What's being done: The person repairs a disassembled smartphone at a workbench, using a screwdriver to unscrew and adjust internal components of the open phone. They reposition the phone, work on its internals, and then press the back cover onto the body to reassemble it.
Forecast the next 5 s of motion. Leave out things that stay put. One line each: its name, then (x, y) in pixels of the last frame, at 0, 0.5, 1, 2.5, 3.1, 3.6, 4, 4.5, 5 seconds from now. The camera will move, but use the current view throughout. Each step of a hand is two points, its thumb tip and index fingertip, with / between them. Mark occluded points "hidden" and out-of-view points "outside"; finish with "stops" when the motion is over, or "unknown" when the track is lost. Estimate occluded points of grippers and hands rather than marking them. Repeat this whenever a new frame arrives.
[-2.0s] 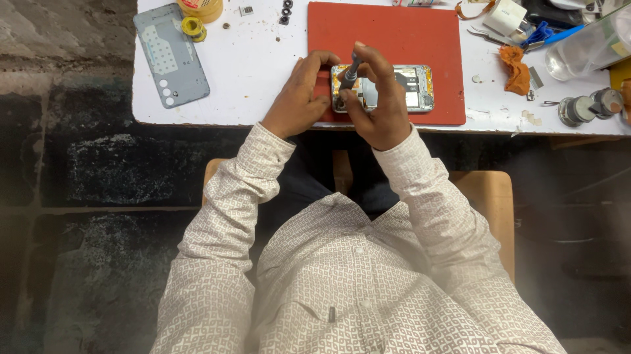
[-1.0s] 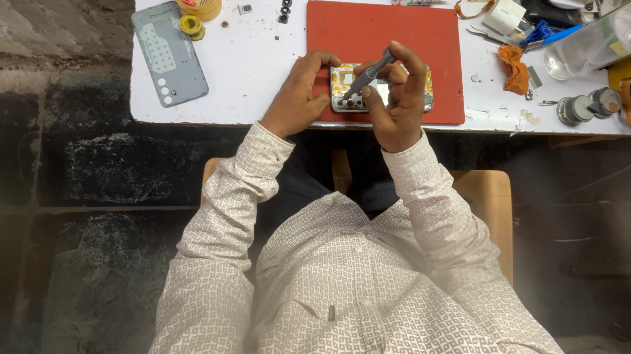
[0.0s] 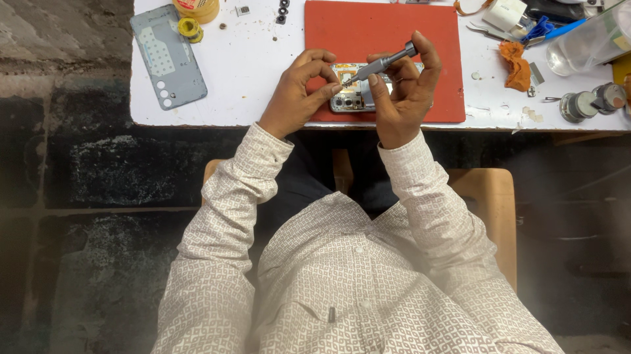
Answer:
gray precision screwdriver: (379, 66) (370, 72) (367, 75) (433, 79) (400, 68) (381, 60) (373, 59) (350, 49) (343, 49)
left hand: (342, 88)/(334, 87) (325, 75)/(328, 59) (318, 82)/(327, 55) (347, 119)/(343, 59) (348, 120)/(347, 56) (349, 120)/(349, 56) (349, 120)/(346, 56) (346, 121)/(339, 56) (345, 120)/(331, 43)
right hand: (369, 74)/(414, 42) (361, 80)/(400, 44) (359, 84)/(393, 45) (412, 85)/(477, 64) (381, 77)/(440, 49) (365, 70)/(418, 37) (358, 67)/(400, 35) (335, 62)/(358, 16) (342, 58)/(348, 19)

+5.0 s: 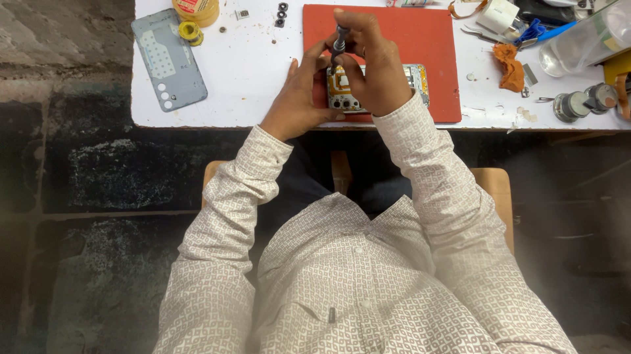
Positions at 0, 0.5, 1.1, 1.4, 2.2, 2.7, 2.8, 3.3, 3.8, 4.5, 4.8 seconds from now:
gray precision screwdriver: (338, 46) (340, 47) (348, 42) (343, 42) (344, 44) (340, 45) (346, 42) (350, 39) (355, 49) (369, 48) (368, 48)
left hand: (342, 118)/(327, 41) (344, 117)/(325, 35) (346, 115)/(326, 32) (346, 116)/(326, 32) (346, 117)/(327, 32) (344, 116)/(327, 33) (346, 114)/(328, 31) (347, 114)/(328, 32) (344, 100)/(329, 35) (334, 76)/(332, 71) (330, 71)/(327, 71)
right hand: (337, 56)/(342, 16) (346, 64)/(345, 20) (332, 59)/(357, 8) (346, 55)/(348, 7) (365, 57)/(346, 12) (349, 67)/(346, 16) (337, 59)/(351, 3) (345, 55)/(359, 1) (356, 63)/(370, 19) (357, 58)/(403, 17) (357, 58)/(402, 16)

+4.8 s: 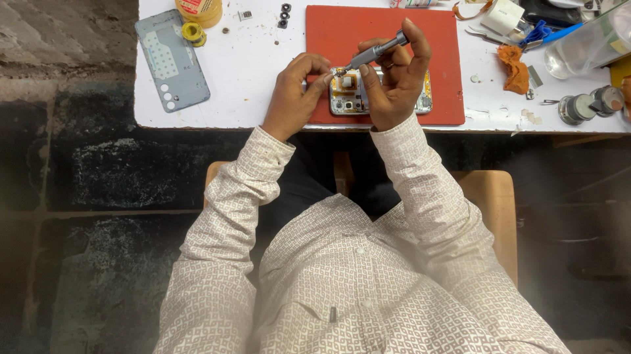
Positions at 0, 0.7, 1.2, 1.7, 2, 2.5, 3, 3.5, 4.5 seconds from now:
gray precision screwdriver: (371, 54) (367, 48) (363, 50) (348, 38) (341, 38) (341, 41) (342, 42) (343, 43) (357, 50)
left hand: (332, 76)/(329, 76) (331, 88)/(327, 60) (334, 91)/(327, 60) (334, 90)/(329, 59) (334, 90)/(328, 62) (333, 90)/(332, 61) stops
right hand: (359, 63)/(405, 23) (356, 58)/(397, 19) (357, 61)/(390, 21) (347, 50)/(347, 0) (325, 32)/(343, 23) (326, 37)/(337, 18) (333, 50)/(327, 22) (338, 45)/(334, 22) (361, 56)/(355, 41)

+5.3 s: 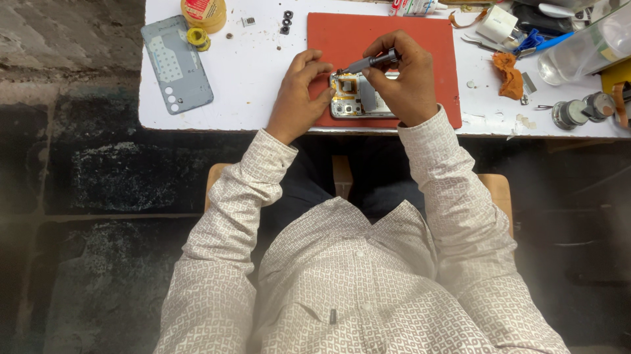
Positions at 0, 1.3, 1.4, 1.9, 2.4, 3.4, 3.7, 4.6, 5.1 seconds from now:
gray precision screwdriver: (370, 62) (362, 74) (374, 65) (400, 65) (396, 68) (393, 70) (390, 71) (385, 74) (401, 68)
left hand: (334, 92)/(331, 68) (333, 93)/(329, 66) (332, 93)/(328, 66) (331, 83)/(324, 82) (327, 77)/(323, 77) (324, 67)/(325, 70) (323, 68)/(323, 68) (357, 59)/(352, 60) (315, 61)/(318, 64)
right hand: (365, 69)/(373, 53) (365, 71)/(371, 65) (374, 65)/(381, 59) (406, 67)/(414, 62) (404, 70)/(414, 64) (402, 73)/(410, 65) (399, 74)/(408, 69) (395, 79)/(404, 73) (412, 72)/(421, 71)

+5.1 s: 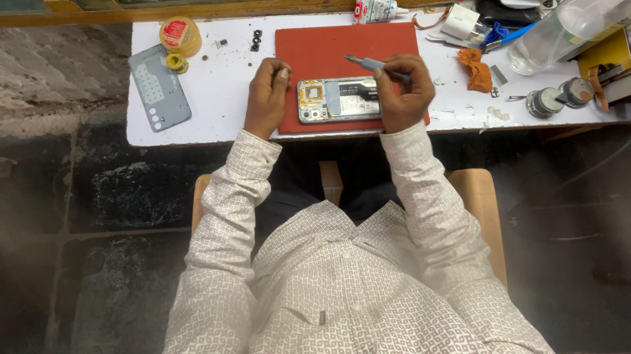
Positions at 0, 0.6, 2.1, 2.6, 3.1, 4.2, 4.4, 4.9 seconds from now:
open smartphone with exposed internals: (345, 99) (345, 99) (349, 101) (349, 93) (356, 79) (356, 69) stops
gray precision screwdriver: (378, 67) (440, 75) (434, 59) stops
left hand: (284, 68)/(287, 71) (251, 53)/(261, 62) (325, 133)/(302, 70) (326, 127)/(306, 72) (330, 118)/(310, 59) (322, 108)/(311, 40) stops
right hand: (381, 69)/(389, 67) (443, 80)/(449, 84) unknown

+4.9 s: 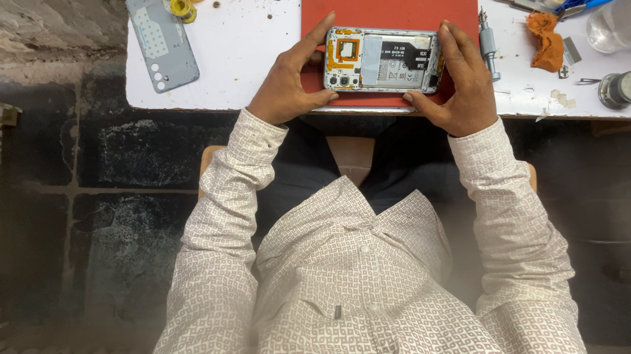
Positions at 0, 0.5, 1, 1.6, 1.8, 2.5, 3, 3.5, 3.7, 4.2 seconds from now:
gray precision screwdriver: (488, 44) (488, 44) (488, 44) (488, 44) (488, 44) (488, 44) (476, 44) (473, 43) (486, 34) (480, 53)
left hand: (337, 97)/(330, 15) (335, 98)/(331, 19) (337, 101)/(331, 22) (336, 102)/(328, 24) stops
right hand: (407, 96)/(443, 28) (406, 95)/(441, 28) (404, 97)/(440, 30) (405, 93)/(440, 27) (404, 93)/(440, 26) (429, 65)/(441, 28) (462, 52)/(476, 36) (476, 50)/(485, 32) (486, 43)/(494, 24) (473, 56)/(495, 37)

